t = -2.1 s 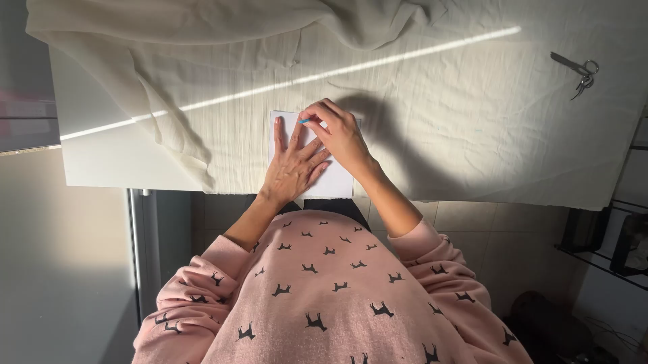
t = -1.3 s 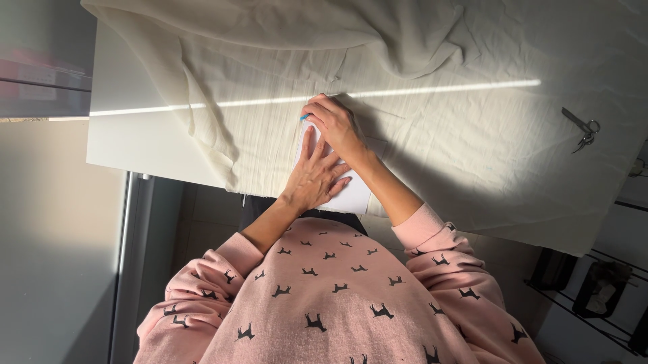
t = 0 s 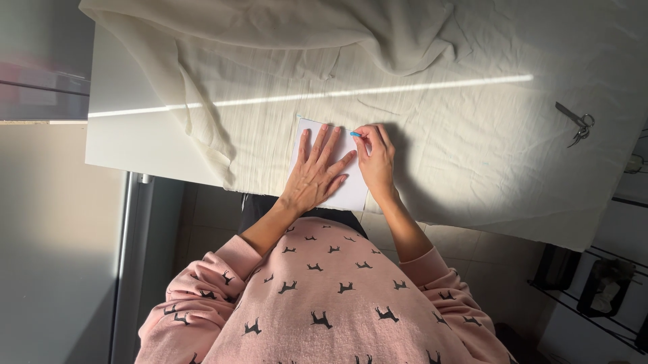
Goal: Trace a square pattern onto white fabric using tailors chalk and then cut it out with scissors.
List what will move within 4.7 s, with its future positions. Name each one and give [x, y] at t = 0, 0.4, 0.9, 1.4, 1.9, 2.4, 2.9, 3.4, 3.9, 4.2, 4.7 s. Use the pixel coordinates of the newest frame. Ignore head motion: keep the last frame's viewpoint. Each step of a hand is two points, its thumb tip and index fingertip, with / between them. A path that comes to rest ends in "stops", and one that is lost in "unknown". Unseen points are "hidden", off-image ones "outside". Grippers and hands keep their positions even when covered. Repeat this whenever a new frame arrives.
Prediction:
blue tailor's chalk: [355, 134] [324, 140] [294, 147] [310, 142] [521, 221] [573, 242] [604, 235] [546, 194] [424, 196] [432, 194] [314, 201]
left hand: [346, 175]/[355, 152] [313, 200]/[322, 178] [318, 199]/[319, 185] [323, 199]/[319, 186] [313, 198]/[327, 179] [296, 184]/[305, 174] [270, 179]/[274, 172] [292, 183]/[294, 175] [324, 188]/[320, 184] [322, 190]/[323, 185] [308, 175]/[317, 159]
right hand: [355, 134]/[356, 133] [324, 141]/[325, 141] [294, 148]/[297, 146] [312, 144]/[314, 140] [516, 223]/[523, 219] [569, 243]/[572, 243] [598, 235]/[602, 234] [540, 196]/[547, 193] [422, 194]/[429, 194] [429, 194]/[431, 193] [315, 201]/[314, 200]

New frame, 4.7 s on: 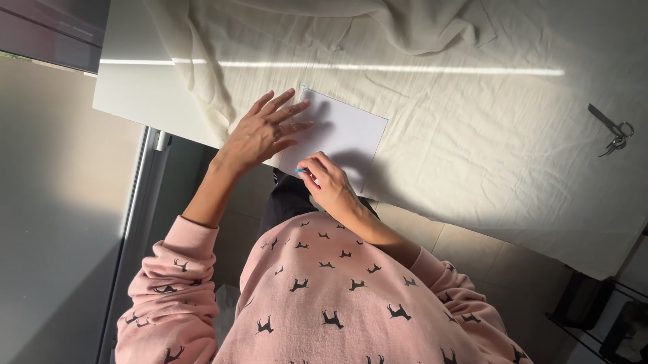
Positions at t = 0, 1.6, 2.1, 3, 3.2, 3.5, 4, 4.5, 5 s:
blue tailor's chalk: [301, 171] [509, 218] [618, 268] hidden hidden hidden hidden outside hidden
white paper square pattern: [332, 142] [327, 133] [432, 114] [514, 159] [514, 155] [517, 152] [500, 169] [579, 193] [646, 188]
metal scissors: [612, 128] [612, 128] [612, 128] [606, 128] [617, 114] [638, 103] outside stops
left hand: [298, 142]/[309, 126] [332, 111]/[331, 96] [433, 96]/[428, 98] [522, 128]/[509, 128] [521, 128]/[508, 130] [522, 126]/[512, 127] [506, 134]/[496, 130] [587, 161]/[577, 158] [645, 162]/outside
right hand: [302, 171]/[301, 169] [508, 217]/[507, 215] [613, 263]/[618, 264] [609, 130]/[622, 124] [618, 120]/[626, 114] outside [590, 227]/[601, 226] outside/[643, 203] outside

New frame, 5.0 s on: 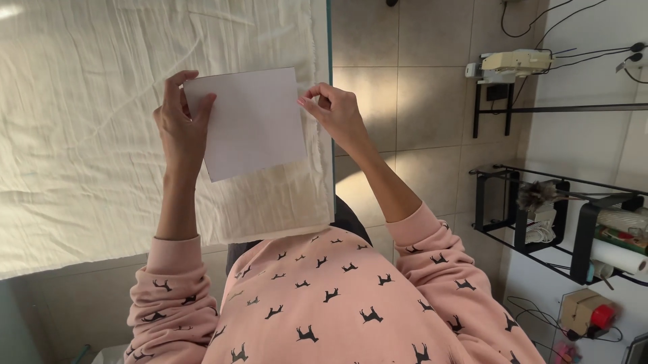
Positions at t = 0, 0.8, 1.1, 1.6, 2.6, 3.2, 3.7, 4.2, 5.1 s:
white paper square pattern: [249, 122] [242, 118] [245, 115] [256, 112] [248, 120] [248, 120] [248, 120] [248, 120] [254, 109]
left hand: [207, 93]/[192, 73] outside outside [5, 331]/outside outside outside [154, 158]/[146, 122] [184, 216]/[182, 180] [228, 80]/[221, 55]
right hand: [300, 100]/[305, 103] [260, 141]/[261, 127] [266, 143]/[266, 128] [276, 140]/[282, 132] [196, 162]/[203, 153] outside [161, 264]/[164, 260] [298, 203]/[312, 196] [304, 172]/[311, 170]

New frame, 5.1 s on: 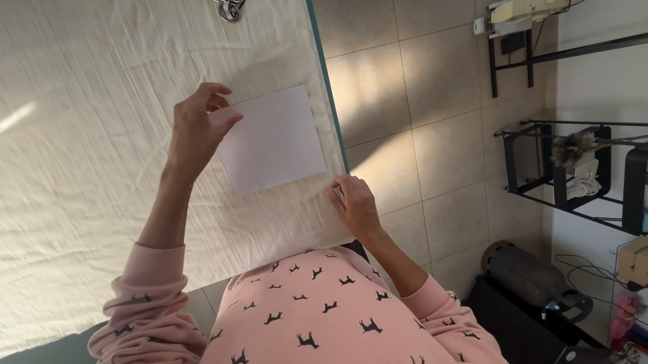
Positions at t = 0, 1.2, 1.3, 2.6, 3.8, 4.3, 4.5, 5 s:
blue tailor's chalk: hidden [334, 126] [334, 127] [340, 128] [340, 129] [342, 128] [342, 128] [321, 96]
left hand: [239, 118]/[228, 96] [222, 109]/[199, 69] [220, 109]/[198, 71] [237, 155]/[246, 133] [244, 156]/[246, 128] stops
right hand: [329, 188]/[335, 184] [315, 129]/[325, 134] [315, 129]/[325, 134] [319, 132]/[328, 135] [318, 133]/[327, 136] [319, 131]/[328, 135] [319, 130]/[328, 134] [306, 96]/[308, 92]

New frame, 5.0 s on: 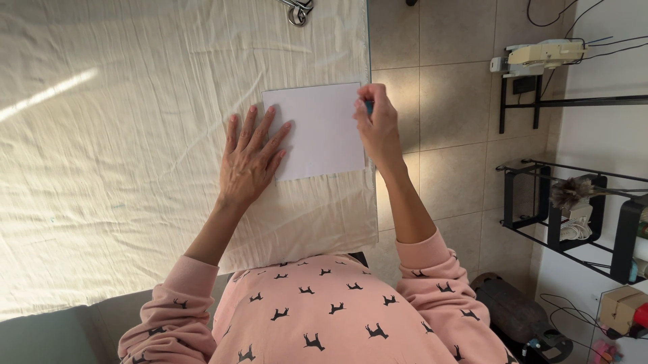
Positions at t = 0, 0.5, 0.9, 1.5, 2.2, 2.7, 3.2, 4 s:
blue tailor's chalk: [369, 105] [256, 89] [259, 91] [278, 129] [281, 102] [284, 84] [293, 86] [347, 80]
left hand: [285, 150]/[290, 124] [282, 147]/[286, 121] [282, 145]/[284, 121] [287, 150]/[276, 117] [289, 155]/[266, 112] [290, 160]/[276, 121] stops
right hand: [354, 103]/[357, 99] [259, 89]/[257, 86] [263, 89]/[256, 86] [279, 129]/[279, 127] [272, 146]/[270, 143] [288, 87]/[287, 84] [297, 86]/[294, 84] [352, 82]/[350, 78]

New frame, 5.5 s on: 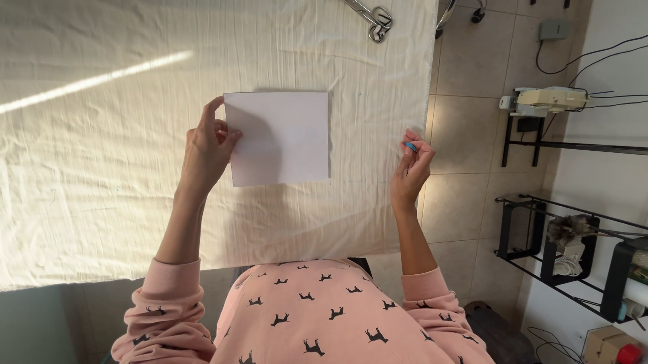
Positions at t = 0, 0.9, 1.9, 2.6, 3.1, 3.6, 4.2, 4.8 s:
blue tailor's chalk: [410, 147] [317, 161] [319, 159] [321, 160] [345, 152] [327, 165] [360, 143] [332, 137]
left hand: [236, 133]/[224, 99] [236, 131]/[219, 95] [231, 135]/[207, 105] [257, 147]/[258, 118] [257, 147]/[259, 117] [256, 148]/[261, 119] stops
right hand: [411, 147]/[411, 143] [315, 159]/[314, 160] [317, 158]/[316, 157] [318, 158]/[317, 157] [342, 151]/[341, 150] [324, 164]/[323, 164] [360, 145]/[361, 142] [332, 140]/[333, 135]

